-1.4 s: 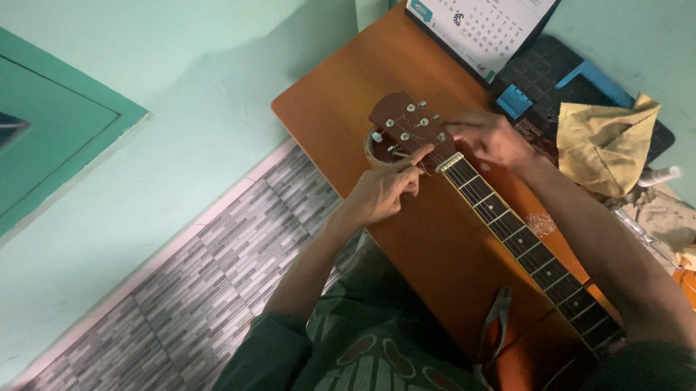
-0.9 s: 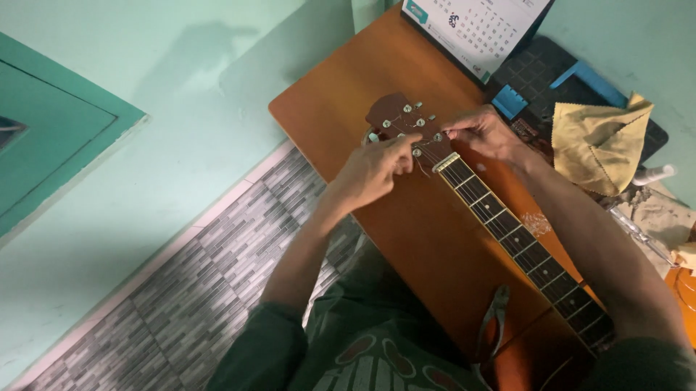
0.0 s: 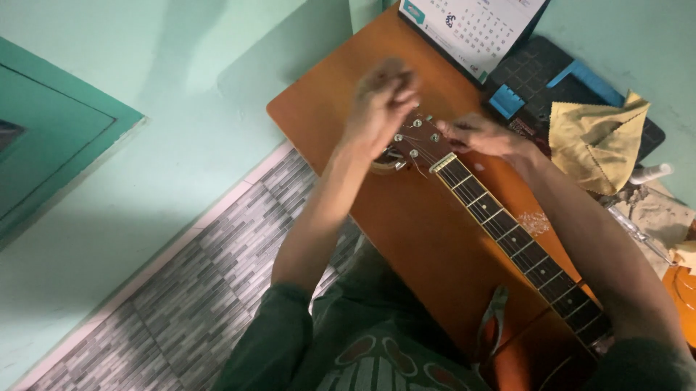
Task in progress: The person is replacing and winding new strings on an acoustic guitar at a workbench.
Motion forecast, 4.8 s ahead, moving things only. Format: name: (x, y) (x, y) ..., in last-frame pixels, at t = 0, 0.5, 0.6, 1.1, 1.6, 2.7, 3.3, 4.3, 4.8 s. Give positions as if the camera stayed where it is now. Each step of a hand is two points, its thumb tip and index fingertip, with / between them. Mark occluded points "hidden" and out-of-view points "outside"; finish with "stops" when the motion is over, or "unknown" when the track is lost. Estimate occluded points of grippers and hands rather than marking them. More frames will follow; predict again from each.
thin steel guitar string: (419, 109) (513, 125) (522, 155) (517, 172) (514, 172) (508, 181) (508, 183) (504, 186) (503, 192)
left hand: (403, 82)/(405, 77) (560, 129)/(566, 138) (560, 161)/(571, 162) (547, 193)/(565, 185) (544, 192)/(564, 187) (548, 207)/(554, 209) (524, 221)/(552, 214) (534, 214)/(570, 206) (542, 221)/(563, 218)
right hand: (449, 129)/(462, 145) (442, 133)/(437, 128) (443, 135)/(438, 130) (444, 133)/(449, 147) (439, 127)/(445, 142) (442, 128)/(447, 138) (444, 135)/(448, 145) (458, 137)/(440, 131) (443, 134)/(434, 133)

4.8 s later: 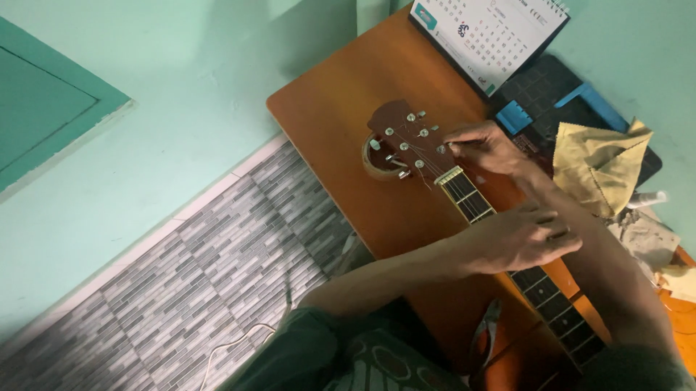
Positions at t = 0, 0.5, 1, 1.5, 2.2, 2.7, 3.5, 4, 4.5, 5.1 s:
metal guitar tuning peg: (450, 146) (449, 147) (450, 148) (451, 149) (449, 145) (451, 143) (455, 147) (454, 145) (437, 153) (437, 153)
left hand: (548, 245)/(571, 244) (539, 243)/(554, 252) (540, 247)/(555, 253) (540, 250)/(555, 257) (538, 237)/(562, 243) (531, 237)/(550, 235) (391, 193)/(378, 114) (389, 191)/(379, 110) (386, 188)/(380, 130) (373, 168)/(361, 147)
right hand: (451, 147)/(442, 146) (467, 147)/(446, 145) (461, 150)/(444, 147) (459, 150)/(446, 152) (453, 153)/(448, 148) (456, 147)/(452, 157) (458, 158)/(450, 147) (457, 150)/(446, 143) (499, 289)/(510, 243) (505, 352)/(551, 308)

